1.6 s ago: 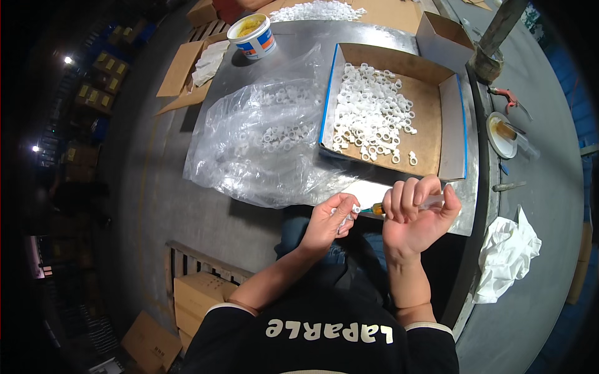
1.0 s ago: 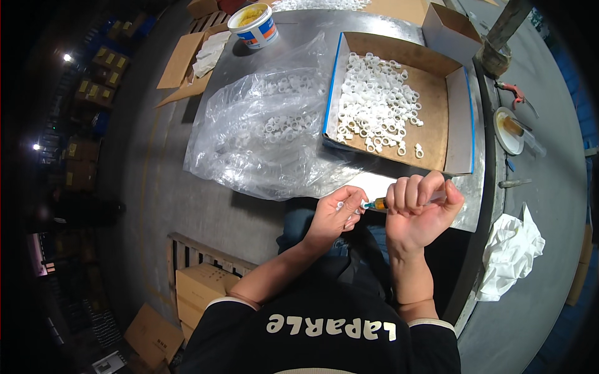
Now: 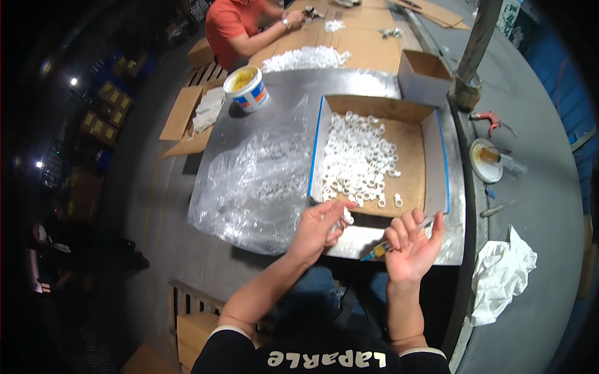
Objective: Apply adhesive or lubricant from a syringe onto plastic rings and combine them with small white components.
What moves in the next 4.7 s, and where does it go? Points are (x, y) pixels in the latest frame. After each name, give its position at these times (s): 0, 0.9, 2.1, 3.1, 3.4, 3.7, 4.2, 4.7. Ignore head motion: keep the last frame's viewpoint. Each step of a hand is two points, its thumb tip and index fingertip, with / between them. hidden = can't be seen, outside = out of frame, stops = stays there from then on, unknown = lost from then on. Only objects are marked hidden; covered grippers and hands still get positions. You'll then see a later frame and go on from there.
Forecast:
syringe with amber fluid and teal tip: (386, 248) (382, 249) (366, 254) (395, 246) (392, 240) (387, 240) (377, 239) (253, 220)
handful of white plastic rings: (345, 217) (340, 256) (338, 263) (349, 235) (352, 194) (347, 233) (348, 268) (312, 272)
left hand: (339, 203)/(353, 206) (344, 242)/(357, 237) (342, 245)/(352, 245) (348, 211)/(364, 210) (347, 171)/(365, 174) (347, 208)/(363, 210) (352, 252)/(360, 253) (313, 257)/(318, 259)
right hand: (442, 212)/(422, 223) (439, 214)/(420, 227) (428, 229)/(405, 252) (454, 217)/(431, 218) (453, 213)/(426, 215) (450, 209)/(426, 220) (435, 207)/(413, 214) (279, 173)/(264, 179)

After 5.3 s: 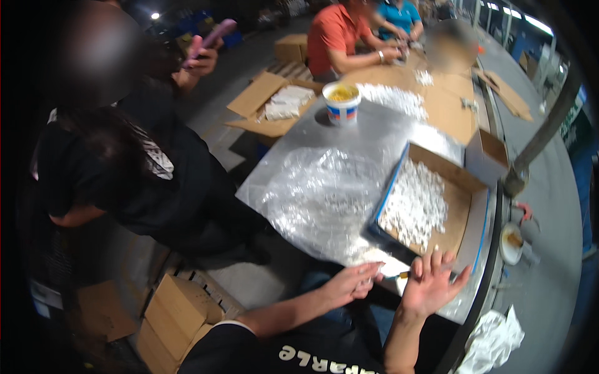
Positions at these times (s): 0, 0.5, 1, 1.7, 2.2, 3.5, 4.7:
syringe with amber fluid and teal tip: (408, 275) (406, 273) (403, 271) (423, 273) (411, 272) (425, 276) (412, 275)
handful of white plastic rings: (368, 279) (371, 273) (370, 276) (387, 225) (377, 276) hidden (385, 277)
left hand: (374, 268)/(383, 265) (373, 264)/(381, 269) (374, 264)/(382, 271) (401, 207)/(407, 204) (388, 278)/(397, 249) (420, 213)/(431, 186) (394, 275)/(407, 259)
right hand: (473, 265)/(449, 261) (463, 261)/(444, 270) (460, 261)/(439, 273) (478, 266)/(461, 266) (471, 261)/(451, 270) (477, 257)/(465, 262) (471, 258)/(456, 268)

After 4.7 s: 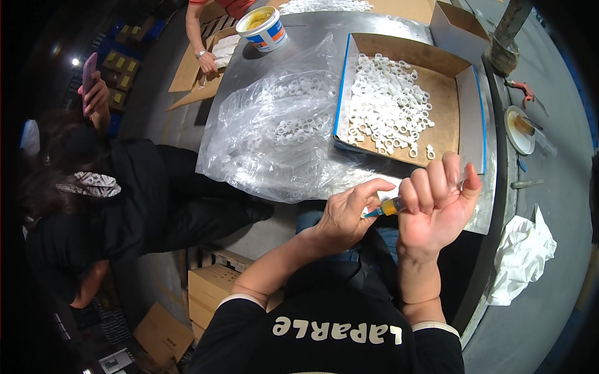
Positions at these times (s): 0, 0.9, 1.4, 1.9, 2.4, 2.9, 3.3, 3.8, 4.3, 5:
syringe with amber fluid and teal tip: (395, 205) (408, 198) (382, 202) (371, 205) (417, 190) (402, 201) (396, 210) (395, 210) (401, 210) (400, 206)
handful of white plastic rings: (365, 211) (356, 182) hidden hidden hidden hidden hidden hidden hidden hidden
left hand: (378, 204)/(385, 181) (366, 186)/(369, 142) (360, 204)/(376, 146) (367, 205)/(377, 151) (395, 129)/(370, 61) (353, 212)/(355, 199) (304, 121)/(296, 106) (331, 100)/(315, 86) (326, 104)/(314, 99) (277, 101)/(292, 97)
right hand: (475, 164)/(456, 184) (489, 169)/(469, 179) (463, 194)/(431, 203) (446, 202)/(411, 212) (494, 173)/(472, 170) (459, 175)/(442, 179) (452, 178)/(435, 186) (447, 176)/(432, 185) (453, 176)/(438, 185) (449, 171)/(437, 180)

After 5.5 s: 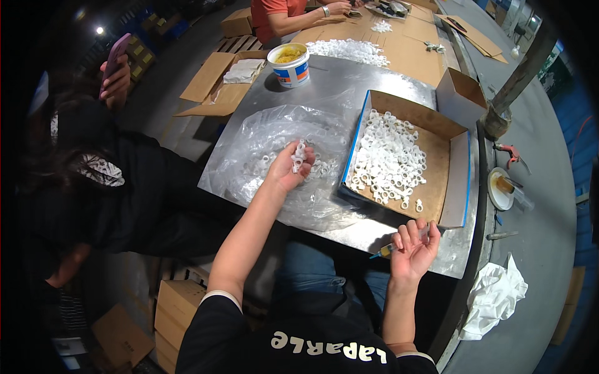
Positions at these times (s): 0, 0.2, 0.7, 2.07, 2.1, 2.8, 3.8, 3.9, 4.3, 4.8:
syringe with amber fluid and teal tip: (389, 249) (389, 249) (391, 247) (410, 245) (412, 245) (403, 246) (392, 250) (393, 249) (408, 243) (403, 245)
handful of white plastic rings: (299, 156) (302, 161) (334, 216) (362, 226) (362, 215) (363, 237) (363, 250) (363, 250) (370, 197) (360, 210)
left hand: (300, 139)/(309, 144) (301, 141)/(309, 147) (332, 201)/(342, 210) (356, 208)/(375, 218) (355, 198)/(377, 206) (359, 213)/(375, 235) (366, 226)/(366, 245) (365, 225)/(367, 244) (390, 191)/(383, 201) (356, 186)/(366, 209)

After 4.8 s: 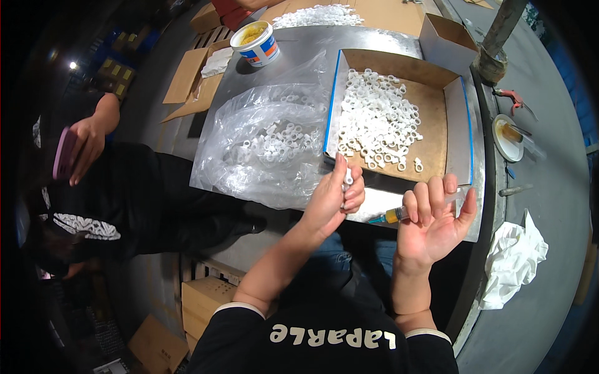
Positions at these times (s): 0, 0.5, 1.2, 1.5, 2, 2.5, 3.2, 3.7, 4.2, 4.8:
syringe with amber fluid and teal tip: (398, 215) (384, 211) (404, 206) (409, 212) (403, 215) (391, 227) (379, 227) (403, 220) (392, 220) (371, 230)
handful of white plastic rings: (347, 180) (357, 207) (362, 188) (350, 161) (351, 218) (353, 225) (356, 225) (353, 112) (346, 218) (349, 231)
left hand: (338, 154)/(355, 178) (349, 183)/(364, 207) (357, 166)/(382, 173) (350, 126)/(372, 129) (358, 198)/(362, 193) (354, 204)/(364, 202) (357, 204)/(362, 202) (368, 111)/(372, 107) (348, 198)/(360, 193) (347, 224)/(359, 206)
right hand: (476, 188)/(453, 192) (462, 191)/(438, 202) (467, 177)/(451, 176) (472, 183)/(457, 186) (473, 184)/(456, 191) (462, 205)/(441, 215) (451, 205)/(428, 218) (467, 192)/(453, 197) (463, 191)/(445, 198) (448, 215)/(422, 224)

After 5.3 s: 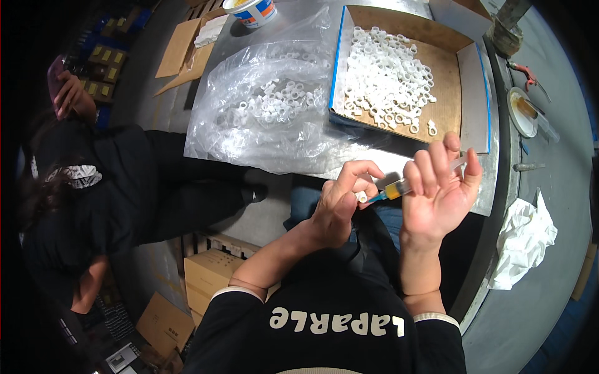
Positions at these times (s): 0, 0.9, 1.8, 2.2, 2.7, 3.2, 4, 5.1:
syringe with amber fluid and teal tip: (400, 188) (422, 180) (405, 184) (407, 181) (411, 179) (408, 175) (418, 183) (404, 191)
handful of white plastic rings: (361, 196) hidden (375, 172) (382, 171) (381, 174) (379, 174) hidden hidden
left hand: (348, 194)/(372, 169) (373, 81)/(399, 51) (372, 148)/(370, 144) (375, 160)/(377, 156) (372, 164)/(369, 157) (371, 167)/(369, 157) (302, 105)/(298, 95) (310, 87)/(299, 81)
right hand: (476, 151)/(459, 162) (487, 155)/(473, 160) (493, 181)/(461, 194) (491, 183)/(461, 191) (494, 181)/(464, 189) (490, 158)/(464, 166) (486, 163)/(466, 164) (463, 156)/(446, 165)

